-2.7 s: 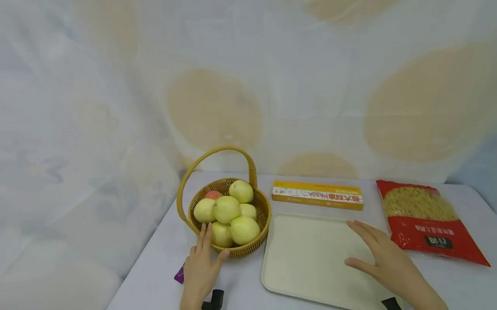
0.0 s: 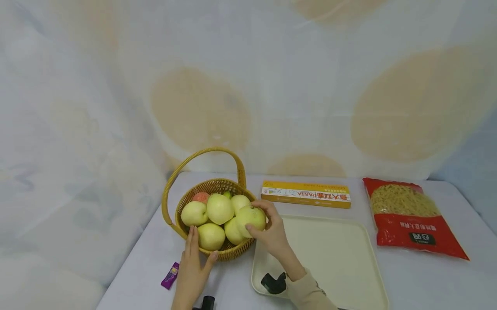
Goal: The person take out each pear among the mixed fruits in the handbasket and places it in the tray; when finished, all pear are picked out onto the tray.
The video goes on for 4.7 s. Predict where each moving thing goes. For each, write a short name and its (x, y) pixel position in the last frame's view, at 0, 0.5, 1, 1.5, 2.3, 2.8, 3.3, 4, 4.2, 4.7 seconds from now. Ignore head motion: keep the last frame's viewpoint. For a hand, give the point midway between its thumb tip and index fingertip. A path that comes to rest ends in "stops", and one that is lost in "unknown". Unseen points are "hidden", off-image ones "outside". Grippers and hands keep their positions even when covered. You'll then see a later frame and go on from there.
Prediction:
pale yellow pear: (251, 220) (275, 215) (272, 219) stops
pale yellow pear: (220, 208) (220, 208) (220, 208) (220, 208) (220, 208) (220, 208) (218, 209) (229, 210) (240, 207) (279, 205)
right hand: (250, 215) (277, 208) (269, 214) (269, 215) (253, 202) (228, 203) (215, 207) (228, 207) (239, 204) (281, 203)

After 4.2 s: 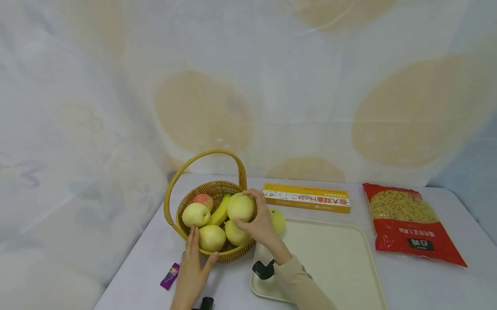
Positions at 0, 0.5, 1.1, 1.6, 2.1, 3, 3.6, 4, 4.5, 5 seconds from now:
pale yellow pear: (241, 208) (279, 207) (300, 211) (298, 224) stops
pale yellow pear: (238, 232) (238, 232) (238, 232) (238, 232) (238, 232) (238, 232) (238, 232) (236, 232) (234, 223) (251, 222)
right hand: (240, 206) (281, 205) (300, 209) (297, 217) (296, 210) (245, 216) (230, 222) (227, 233) (226, 219) (250, 213)

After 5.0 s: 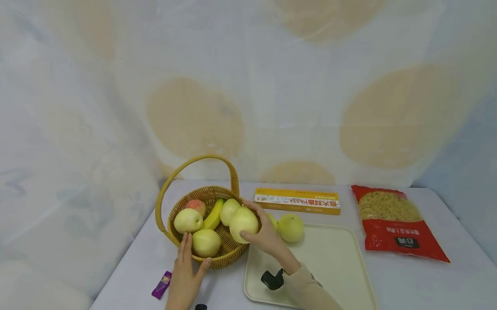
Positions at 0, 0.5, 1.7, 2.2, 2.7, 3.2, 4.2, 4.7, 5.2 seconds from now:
pale yellow pear: (244, 225) (278, 220) (322, 222) (315, 229) stops
pale yellow pear: (206, 243) (206, 243) (206, 243) (206, 243) (206, 243) (206, 243) (206, 242) (205, 244) (212, 232)
right hand: (243, 217) (278, 212) (322, 214) (316, 213) (297, 205) (241, 225) (206, 236) (201, 245) (206, 229)

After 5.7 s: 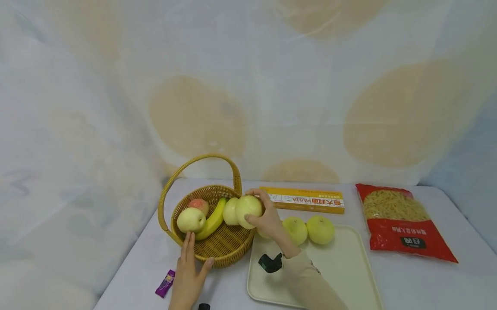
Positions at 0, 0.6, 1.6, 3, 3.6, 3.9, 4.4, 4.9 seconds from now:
pale yellow pear: (248, 212) (303, 204) (351, 224) (350, 233) stops
pale yellow pear: (232, 212) (232, 212) (232, 212) (232, 212) (232, 212) (234, 211) (232, 211) (227, 225)
right hand: (247, 205) (304, 198) (352, 213) (276, 212) (242, 208) (236, 202) (229, 199) (222, 214)

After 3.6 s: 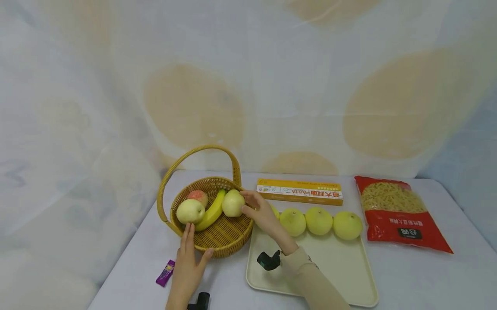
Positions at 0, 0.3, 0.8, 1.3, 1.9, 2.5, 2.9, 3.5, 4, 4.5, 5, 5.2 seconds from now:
pale yellow pear: (233, 203) (233, 203) (232, 204) (227, 217) (223, 211) (237, 196) (253, 197) (259, 215) (262, 227) (261, 240) stops
right hand: (242, 200) (236, 194) (228, 191) (221, 206) (220, 204) (241, 187) (259, 191) (263, 210) (260, 224) (259, 239) (256, 231) (251, 221)

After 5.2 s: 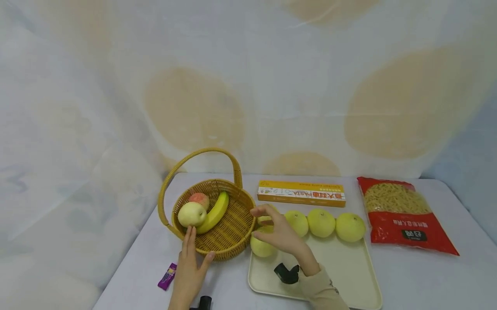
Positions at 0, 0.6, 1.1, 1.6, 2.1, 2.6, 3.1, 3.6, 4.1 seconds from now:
pale yellow pear: (193, 215) (193, 215) (192, 215) (191, 215) (190, 217) (197, 209) (219, 205) (248, 214) (281, 218)
right hand: (252, 224) (223, 213) (201, 213) (192, 214) (192, 210) (198, 205) (221, 201) (251, 208) (279, 210)

